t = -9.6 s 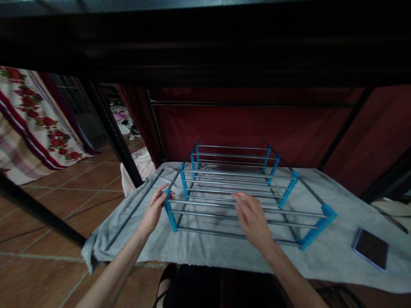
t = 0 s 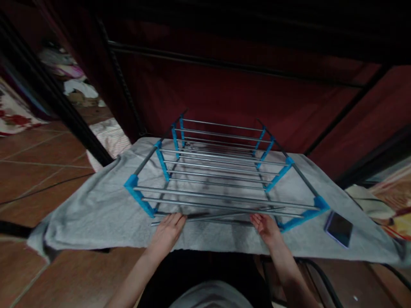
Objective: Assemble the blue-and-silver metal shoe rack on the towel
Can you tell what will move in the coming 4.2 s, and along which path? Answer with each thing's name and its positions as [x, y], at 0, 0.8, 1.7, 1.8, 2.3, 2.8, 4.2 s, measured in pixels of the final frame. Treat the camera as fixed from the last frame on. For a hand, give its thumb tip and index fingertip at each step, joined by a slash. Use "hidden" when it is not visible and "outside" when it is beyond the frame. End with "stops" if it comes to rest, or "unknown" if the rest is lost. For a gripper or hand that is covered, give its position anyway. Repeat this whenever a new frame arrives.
silver metal rod: [217, 216] [234, 209] [219, 211] [219, 212] [218, 209] [205, 207] [219, 213]
right hand: [258, 214]/[260, 214] [253, 208]/[254, 206] [213, 228]/[211, 222] [213, 227]/[210, 222] [213, 226]/[209, 224] [194, 225]/[193, 220] [170, 221]/[171, 222]

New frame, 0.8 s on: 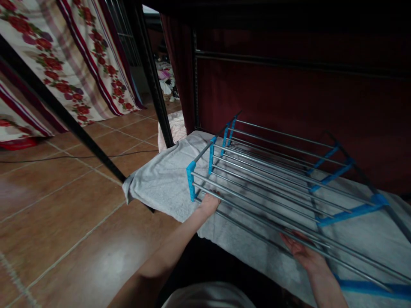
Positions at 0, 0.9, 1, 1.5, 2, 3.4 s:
blue-and-silver metal shoe rack: [276, 190] [276, 190] [276, 190] [270, 185] [268, 179] [266, 186]
silver metal rod: [270, 224] [254, 220] [254, 220] [254, 217] [239, 209] [254, 222]
right hand: [297, 235]/[298, 232] [244, 234]/[243, 226] [244, 232]/[241, 226] [244, 232]/[240, 227] [227, 222]/[226, 217] [207, 209]/[206, 209]

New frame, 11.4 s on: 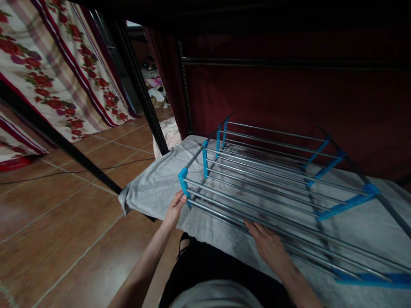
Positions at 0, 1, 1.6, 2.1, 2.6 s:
silver metal rod: [263, 233] [254, 233] [254, 231] [254, 228] hidden
left hand: [187, 197]/[188, 193] [188, 203]/[192, 199] [188, 201]/[190, 190] [187, 189]/[189, 194] [190, 188]/[190, 195]
right hand: [259, 236]/[245, 223] [220, 222]/[215, 210] [190, 206]/[191, 198] [188, 204]/[192, 197] unknown

